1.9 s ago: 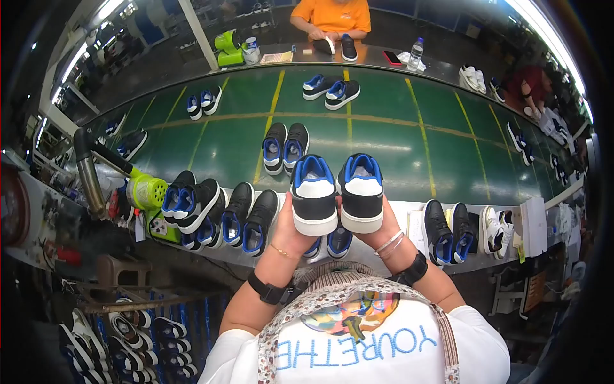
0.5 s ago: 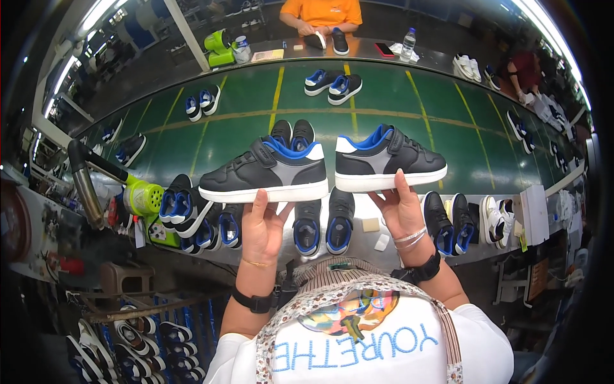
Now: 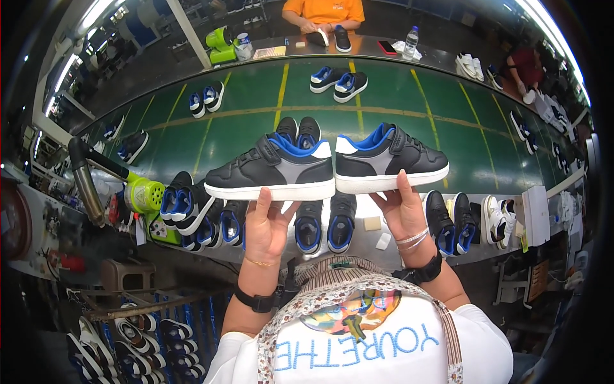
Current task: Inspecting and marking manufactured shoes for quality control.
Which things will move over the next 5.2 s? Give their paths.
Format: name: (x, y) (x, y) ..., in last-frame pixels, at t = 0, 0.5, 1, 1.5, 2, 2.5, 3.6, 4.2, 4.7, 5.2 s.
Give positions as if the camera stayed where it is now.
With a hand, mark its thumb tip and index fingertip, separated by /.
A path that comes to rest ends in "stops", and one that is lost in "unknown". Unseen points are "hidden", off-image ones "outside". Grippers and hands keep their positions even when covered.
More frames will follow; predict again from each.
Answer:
black sneaker with blue lining: (272, 171) (286, 200) (287, 193) (233, 205) (151, 249) (159, 239) (333, 206) (356, 207) (364, 199) (358, 187)
black sneaker with blue lining: (389, 161) (370, 219) (367, 222) (367, 222) (367, 222) (367, 222) (367, 222) (367, 222) hidden hidden
pair of black sneakers: (452, 223) (452, 223) (454, 224) (442, 198) (241, 194) (227, 212) stops
left hand: (260, 189)/(271, 186) (257, 190)/(282, 177) (261, 179)/(284, 175) (207, 199)/(229, 186) (124, 253)/(142, 236) (136, 238)/(155, 226) (311, 190)/(339, 185) (335, 187)/(359, 184) (344, 178)/(369, 173) (337, 172)/(365, 165)
right hand: (403, 173)/(394, 172) (380, 215)/(369, 218) (431, 260)/(444, 248) (449, 235)/(455, 224) (235, 223)/(244, 204) (221, 233)/(226, 205) (457, 246)/(458, 246) (463, 248)/(463, 250) (462, 243)/(463, 245) (466, 225)/(464, 226)

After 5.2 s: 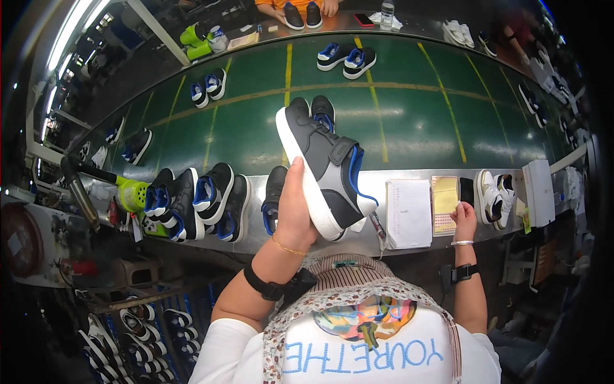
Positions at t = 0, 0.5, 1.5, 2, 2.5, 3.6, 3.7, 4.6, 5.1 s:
black sneaker with blue lining: (323, 171) (310, 173) (228, 198) (176, 289) outside outside outside hidden hidden
black sneaker with blue lining: hidden hidden (342, 191) (182, 250) (144, 377) outside outside hidden hidden
left hand: (300, 158)/(332, 148) (288, 161)/(321, 149) (200, 211)/(222, 190) (171, 298)/(171, 274) outside/(166, 375) outside outside (190, 374)/(191, 368) (191, 260)/(195, 253)
right hand: (459, 204)/(458, 204) (349, 239)/(341, 227) (359, 201)/(362, 183) (220, 247)/(198, 218) outside/(174, 383) outside outside (205, 341)/(199, 336) (302, 193)/(307, 183)

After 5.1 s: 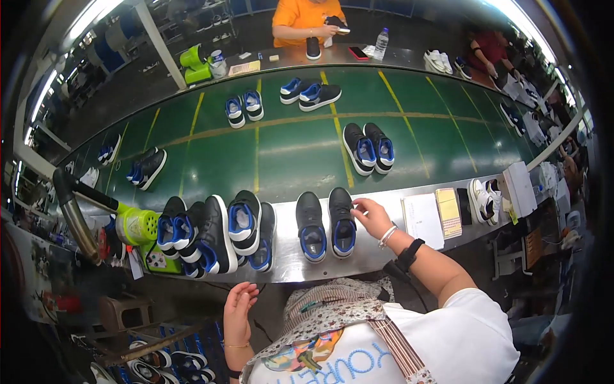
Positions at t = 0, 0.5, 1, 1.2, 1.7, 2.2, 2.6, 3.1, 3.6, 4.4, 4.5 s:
black sneaker with blue lining: (358, 149) (360, 149) (329, 183) (303, 210) (286, 219) (273, 234) (278, 230) (256, 214) (249, 197) (258, 189) (259, 189)
black sneaker with blue lining: (379, 147) (381, 141) (351, 168) (334, 209) (329, 202) (329, 202) (329, 202) (325, 214) (334, 192) (303, 188) (303, 188)
left hand: (245, 295)/(247, 286) (276, 252)/(277, 246) (309, 197)/(303, 191) (284, 196)/(296, 194) (258, 207)/(274, 190) (257, 212)/(269, 217) (245, 218)/(272, 213) (232, 205)/(266, 199) (233, 192)/(256, 181) (245, 190)/(262, 182) (245, 190)/(261, 182)
right hand: (352, 214)/(355, 205) (373, 160)/(385, 157) (359, 197)/(365, 193) (338, 231)/(344, 224) (314, 184)/(287, 190) (296, 203)/(271, 204) (302, 190)/(277, 201) (323, 201)/(341, 184) (357, 195)/(348, 185) (325, 178)/(298, 179) (324, 178)/(297, 179)

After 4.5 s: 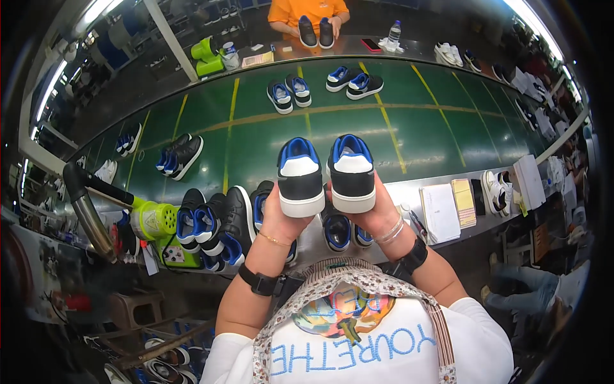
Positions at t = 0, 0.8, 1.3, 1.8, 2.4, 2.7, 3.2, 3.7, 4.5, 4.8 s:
black sneaker with blue lining: (300, 177) (299, 177) (316, 184) (336, 208) stops
black sneaker with blue lining: (352, 173) (346, 174) (374, 182) (417, 226) (363, 198) (368, 206) (373, 232) (366, 258) (373, 258) (373, 258)
small white cleaning pad: (410, 226) (410, 226) (410, 226) (410, 226) (410, 226) (387, 225) (404, 226) (367, 240) (379, 253) (374, 246)
left hand: (284, 178)/(303, 169) (278, 176)/(303, 164) (293, 179)/(319, 175) (325, 201)/(317, 203) (358, 221)/(330, 184) (364, 233)/(337, 191) (372, 262)/(355, 211) (373, 280)/(362, 229) (373, 283)/(365, 234) (374, 285)/(368, 236)
right hand: (368, 164)/(342, 165) (365, 166)/(334, 161) (390, 180)/(370, 175) (429, 226)/(414, 216) (385, 240)/(387, 228) (382, 242)/(383, 229) (399, 233)/(402, 226) (368, 252)/(377, 246) (380, 262)/(391, 259) (374, 257)/(386, 252)

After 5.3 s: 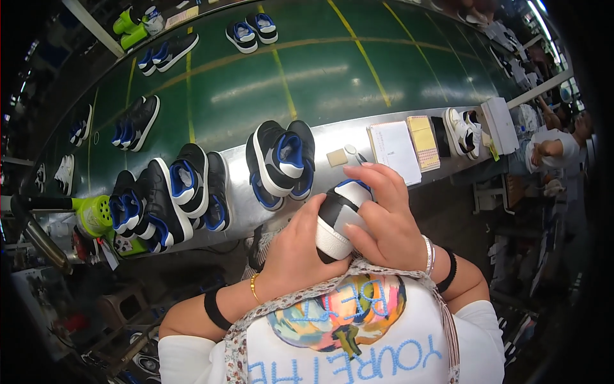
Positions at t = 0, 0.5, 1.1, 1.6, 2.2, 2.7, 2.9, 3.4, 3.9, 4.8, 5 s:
black sneaker with blue lining: (276, 156) (276, 156) (276, 156) (276, 156) (276, 156) (276, 156) (274, 158) (260, 132) (237, 159) (232, 168) (235, 180)
black sneaker with blue lining: (341, 219) (330, 230) (326, 221) (299, 181) (267, 140) (355, 121) (347, 130) (336, 132) (329, 141) (329, 150) (329, 158)
small white cleaning pad: (348, 220) (328, 207) (321, 210) (323, 198) (343, 175) hidden hidden hidden hidden hidden hidden
left hand: (346, 254)/(324, 194) (334, 255)/(317, 200) (337, 251)/(314, 194) (298, 225)/(271, 172) (211, 186)/(225, 166) (273, 134)/(243, 124) (272, 154)/(255, 147) (210, 166)/(251, 130) (201, 162)/(277, 145) (205, 166)/(278, 155) (205, 174)/(273, 162)
right hand: (352, 229)/(364, 217) (334, 222)/(347, 211) (330, 224)/(347, 213) (329, 206)/(345, 192) (343, 180)/(351, 163) (386, 116)/(348, 106) (379, 126)/(342, 119) (375, 134)/(316, 131) (379, 135)/(299, 148) (378, 154)/(295, 157) (379, 162)/(293, 162)

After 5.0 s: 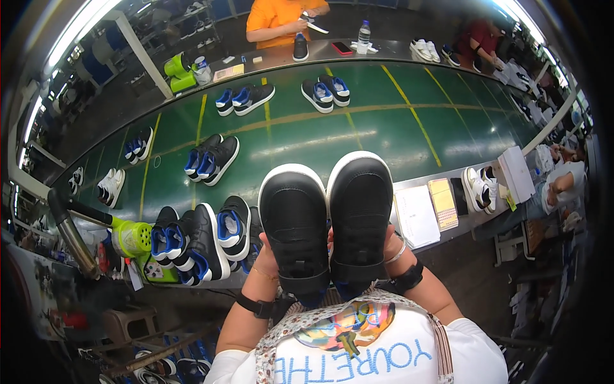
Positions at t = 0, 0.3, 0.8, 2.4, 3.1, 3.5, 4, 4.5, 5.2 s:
black sneaker with blue lining: (361, 220) (361, 222) (353, 219) (337, 199) (331, 200) (321, 200) (340, 185) (337, 186) (342, 193)
black thread snips: hidden hidden hidden (387, 230) (387, 230) (382, 225) (396, 213) (387, 224) (392, 213)
left hand: (259, 224)/(315, 221) (256, 240)/(316, 220) (260, 226)/(306, 219) (274, 213)/(284, 211) (327, 230)/(319, 191) (320, 239)/(298, 191) (343, 230)/(317, 179) (338, 236)/(312, 182) (338, 243)/(314, 186)
right hand: (399, 224)/(332, 222) (396, 230)/(334, 227) (384, 218)/(332, 221) (351, 229)/(357, 203) (401, 217)/(403, 209) (384, 235)/(383, 230) (393, 225)/(399, 202) (382, 238)/(385, 212) (382, 224)/(388, 199)

